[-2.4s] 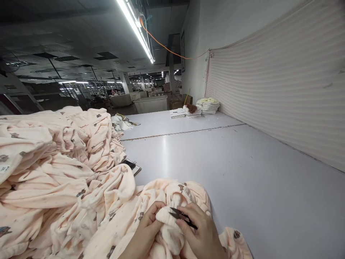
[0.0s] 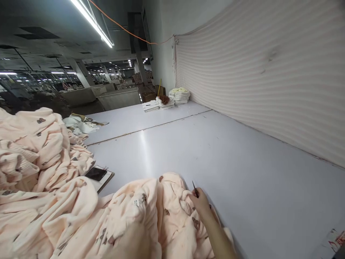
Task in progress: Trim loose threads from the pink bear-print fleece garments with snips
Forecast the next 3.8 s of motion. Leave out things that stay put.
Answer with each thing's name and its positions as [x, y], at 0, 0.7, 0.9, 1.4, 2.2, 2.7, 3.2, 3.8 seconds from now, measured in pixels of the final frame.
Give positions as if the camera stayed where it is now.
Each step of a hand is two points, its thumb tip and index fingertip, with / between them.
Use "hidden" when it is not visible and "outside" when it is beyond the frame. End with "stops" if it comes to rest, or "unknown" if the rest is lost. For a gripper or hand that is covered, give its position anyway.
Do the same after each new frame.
black thread snips: [196, 191] [180, 184] [174, 196] [171, 202] [174, 217] [161, 209] [175, 220] [168, 218]
pink bear-print fleece garment: [154, 217] [152, 210] [150, 210] [150, 212] [148, 214] [145, 214] [153, 217] [152, 221]
left hand: [170, 227]/[171, 216] [157, 205]/[160, 203] [155, 203]/[158, 199] [155, 205]/[157, 201] [146, 204]/[147, 200] [147, 205]/[150, 203] [153, 203]/[152, 204] [158, 215]/[156, 212]
right hand: [189, 190]/[190, 193] [177, 185]/[177, 185] [172, 199]/[168, 191] [171, 201]/[167, 195] [170, 215]/[168, 214] [160, 206]/[155, 204] [170, 218]/[166, 218] [166, 217]/[163, 214]

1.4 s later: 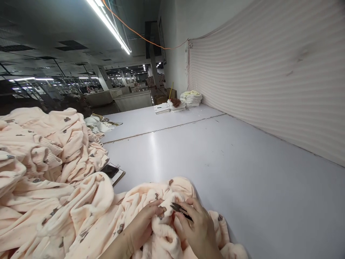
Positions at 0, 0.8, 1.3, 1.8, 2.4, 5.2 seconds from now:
black thread snips: [182, 211] [184, 228] [171, 217] [185, 231] [178, 228] [205, 192]
pink bear-print fleece garment: [159, 219] [157, 221] [154, 221] [162, 225] [160, 228] [168, 213]
left hand: [165, 212]/[167, 209] [156, 210]/[157, 206] [157, 211]/[159, 210] [163, 210]/[161, 210] [167, 223]/[165, 220] [187, 235]/[200, 223]
right hand: [181, 210]/[177, 203] [180, 226]/[178, 224] [169, 215]/[164, 211] [179, 229]/[175, 228] [176, 226]/[172, 222] [202, 191]/[202, 192]

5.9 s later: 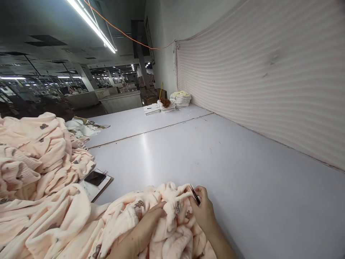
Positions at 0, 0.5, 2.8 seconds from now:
black thread snips: [195, 196] [183, 212] [171, 223]
pink bear-print fleece garment: [156, 223] [155, 227] [145, 229]
left hand: [168, 214]/[177, 205] [166, 215]/[170, 202] [164, 220]/[163, 208]
right hand: [191, 196]/[194, 192] [182, 211]/[178, 209] [163, 223]/[162, 216]

